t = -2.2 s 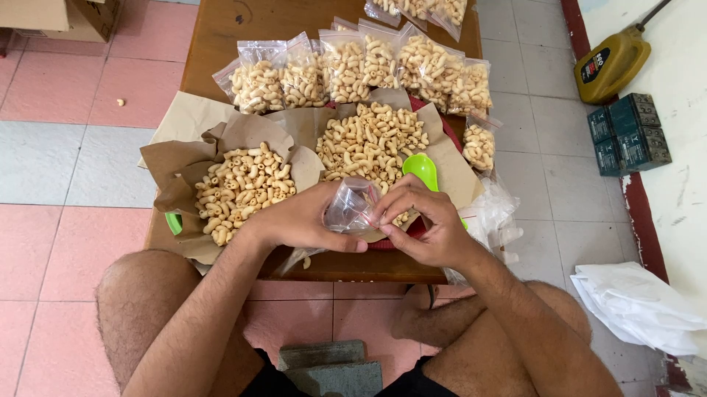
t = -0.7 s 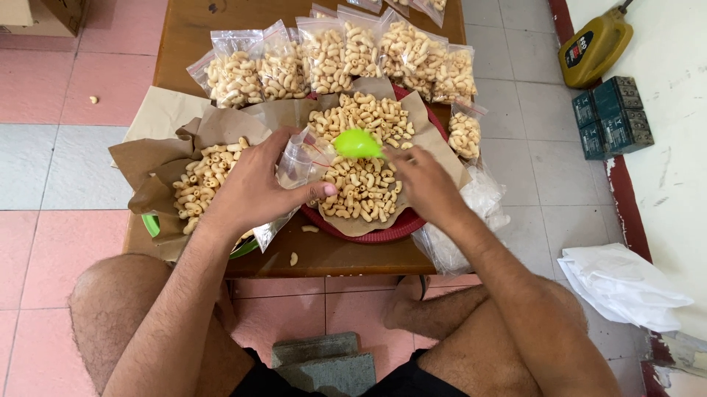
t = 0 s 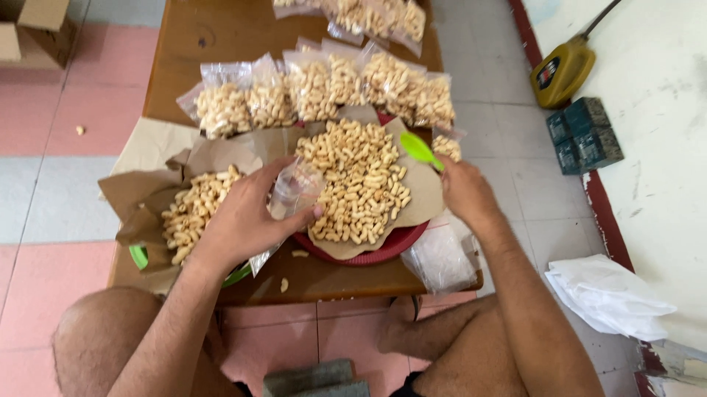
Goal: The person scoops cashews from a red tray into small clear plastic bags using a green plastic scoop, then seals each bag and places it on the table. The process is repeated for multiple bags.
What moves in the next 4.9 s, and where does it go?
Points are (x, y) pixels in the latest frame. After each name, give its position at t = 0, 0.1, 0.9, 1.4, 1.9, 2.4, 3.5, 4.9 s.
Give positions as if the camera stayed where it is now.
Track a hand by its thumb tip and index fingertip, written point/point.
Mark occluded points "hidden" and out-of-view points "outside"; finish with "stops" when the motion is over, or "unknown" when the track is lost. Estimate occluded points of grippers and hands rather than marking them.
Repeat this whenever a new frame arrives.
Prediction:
green plastic scoop: (423, 152) (418, 159) (404, 171) (370, 187) (359, 192) (366, 171) (413, 154) (387, 175)
small clear zip bag: (294, 194) (296, 193) (300, 197) (315, 202) (329, 197) (336, 183) (314, 178) (334, 198)
left hand: (318, 216)/(295, 160) (316, 214)/(296, 160) (313, 226)/(296, 168) (322, 230)/(310, 179) (339, 214)/(324, 158) (344, 196)/(323, 147) (351, 183)/(309, 144) (344, 222)/(328, 173)
right hand: (444, 180)/(429, 161) (440, 185)/(425, 167) (437, 187)/(417, 177) (413, 197)/(389, 186) (400, 208)/(374, 195) (408, 192)/(385, 177) (451, 176)/(432, 163) (434, 195)/(411, 178)

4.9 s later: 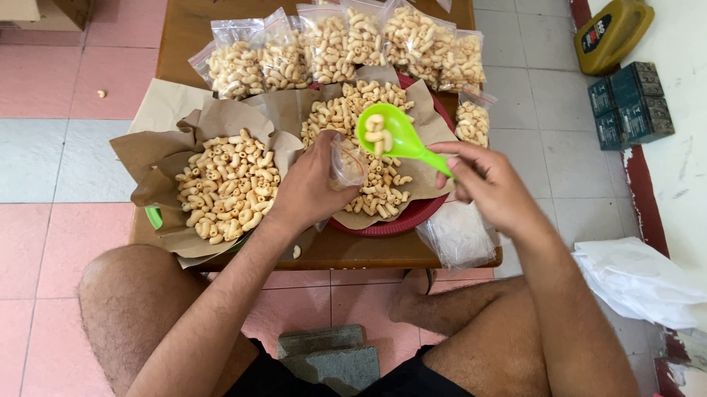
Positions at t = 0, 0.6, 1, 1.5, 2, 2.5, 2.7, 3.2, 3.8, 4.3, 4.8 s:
green plastic scoop: (404, 141) (413, 117) (426, 177) (423, 172) (407, 144) (382, 149) (391, 144) (429, 146) (371, 164) (399, 103) (401, 127)
small clear zip bag: (347, 165) (330, 143) (310, 144) (338, 158) (351, 165) (346, 159) (345, 156) (324, 150) (273, 136) stops
left hand: (357, 191)/(341, 138) (348, 162)/(328, 116) (344, 146)/(301, 96) (360, 175)/(336, 116) (361, 189)/(347, 125) (358, 177)/(338, 120) (358, 176)/(340, 121) (358, 158)/(330, 108) (320, 134)/(273, 87) (318, 135)/(280, 93) (318, 137)/(279, 96)
right hand: (455, 165)/(431, 145) (450, 157)/(436, 131) (463, 185)/(443, 178) (461, 180)/(439, 170) (454, 171)/(433, 150) (425, 186)/(407, 154) (435, 179)/(417, 155) (460, 174)/(443, 155) (405, 185)/(386, 173) (432, 142)/(416, 112) (435, 159)/(410, 139)

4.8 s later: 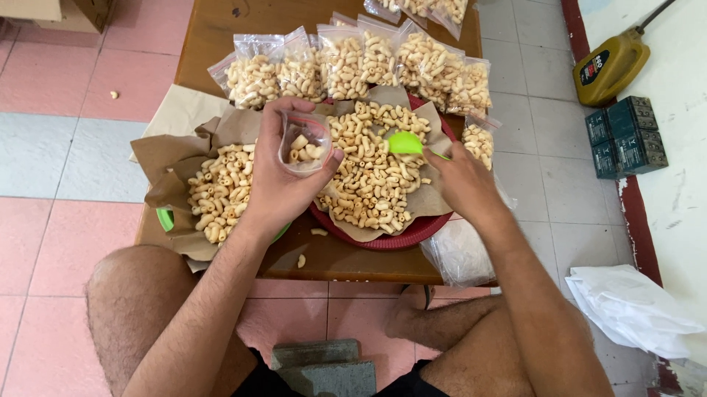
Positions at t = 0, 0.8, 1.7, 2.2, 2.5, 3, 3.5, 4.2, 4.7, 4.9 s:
green plastic scoop: (412, 146) (427, 164) (458, 170) (446, 181) (447, 174) (391, 183) (462, 173) (439, 180) (433, 188) (438, 185)
small clear zip bag: (304, 147) (308, 148) (322, 156) (330, 177) (347, 173) (356, 183) (350, 166) (352, 171) stops
left hand: (343, 151)/(309, 110) (348, 152)/(314, 110) (357, 159)/(328, 118) (352, 160)/(331, 116) (366, 196)/(359, 145) (368, 205)/(356, 160) (373, 182)/(360, 142) (373, 188)/(362, 146) stops
right hand: (444, 178)/(421, 157) (472, 192)/(445, 173) (479, 200)/(467, 178) (482, 200)/(460, 184) (490, 197)/(467, 179) (445, 220)/(416, 187) (494, 198)/(476, 181) (489, 199)/(462, 184) (468, 207)/(442, 191) (481, 200)/(456, 187)

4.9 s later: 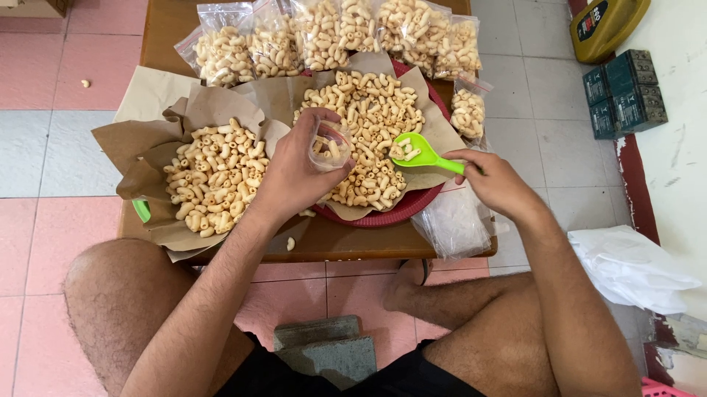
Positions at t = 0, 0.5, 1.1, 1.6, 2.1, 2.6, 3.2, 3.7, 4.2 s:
green plastic scoop: (424, 156) (428, 155) (413, 156) (421, 142) (388, 133) (388, 127) (421, 156) (428, 160) (428, 160)
small clear zip bag: (329, 148) (328, 148) (330, 148) (330, 149) (334, 154) (331, 145) (324, 146) (363, 146) (370, 147)
left hand: (352, 165)/(339, 119) (351, 166)/(338, 120) (350, 166)/(338, 120) (350, 166)/(339, 120) (345, 174)/(335, 125) (351, 166)/(334, 118) (357, 154)/(336, 114) (368, 167)/(343, 107) (375, 174)/(362, 126)
right hand: (470, 168)/(444, 157) (471, 169)/(447, 155) (451, 172)/(425, 159) (466, 162)/(441, 147) (446, 175)/(419, 144) (444, 168)/(419, 137) (447, 178)/(446, 160) (361, 182)/(359, 150) (371, 184)/(367, 160)

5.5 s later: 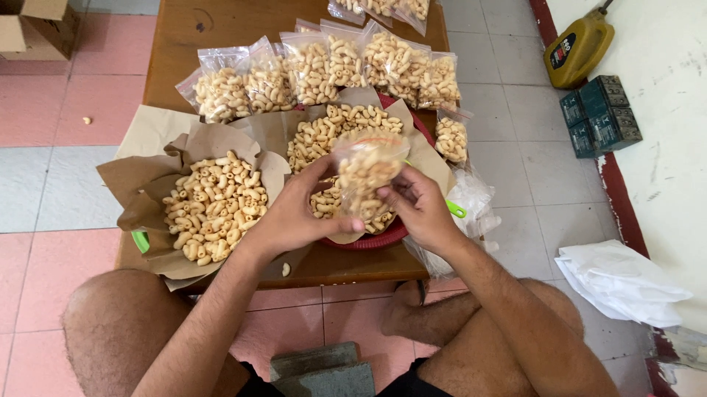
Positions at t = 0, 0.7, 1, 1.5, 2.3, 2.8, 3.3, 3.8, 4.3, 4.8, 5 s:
green plastic scoop: (447, 205) (408, 183) (407, 176) (404, 177) (376, 169) (362, 179) (408, 142) (409, 179) (386, 185) stops
small clear zip bag: (367, 173) (303, 178) (307, 172) (310, 180) (314, 215) (320, 221) (323, 197) (339, 201) (361, 184) (354, 186) (351, 180)
left hand: (367, 230)/(348, 162) (315, 168)/(300, 154) (327, 182)/(323, 138) (332, 181)/(335, 151) (349, 197)/(343, 174) (348, 191)/(353, 178) (344, 185)/(357, 172) (358, 185)/(355, 179) (347, 173)/(343, 161) (335, 164)/(335, 166) (330, 164)/(332, 166)
right hand: (378, 189)/(375, 169) (434, 203)/(449, 196) (436, 196)/(426, 183) (433, 198)/(415, 186) (421, 190)/(400, 171) (415, 194)/(390, 177) (450, 167)/(432, 149) (429, 187)/(428, 170) (384, 171)/(386, 159) (376, 166)/(377, 162) (376, 165)/(378, 165)

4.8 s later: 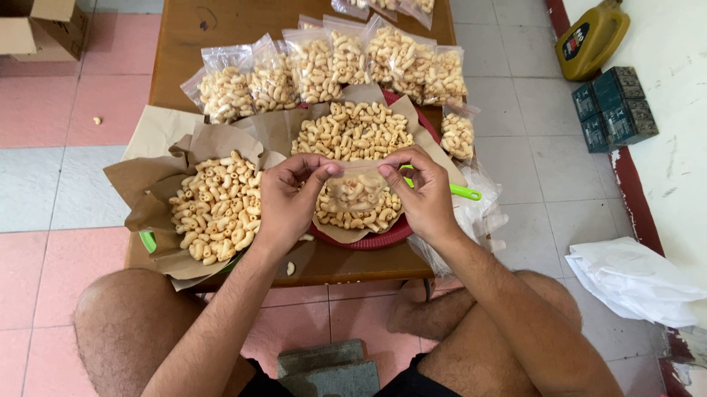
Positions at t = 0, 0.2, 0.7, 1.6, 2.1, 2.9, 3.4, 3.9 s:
small clear zip bag: (357, 186) (354, 179) (347, 198) (344, 184) (333, 177) (311, 151) (317, 64) (326, 65)
left hand: (337, 164)/(338, 166) (332, 164)/(335, 166) (343, 177)/(344, 178) (326, 172)/(328, 169) (307, 164)/(308, 159) (221, 153)/(199, 131) (214, 171)/(203, 163) (227, 173)/(216, 167)
right hand: (380, 166)/(381, 162) (379, 165)/(382, 164) (350, 179)/(349, 172) (364, 171)/(363, 170) (356, 161)/(357, 159) (315, 174)/(318, 162) (291, 62)/(308, 47) (368, 133)/(373, 115)

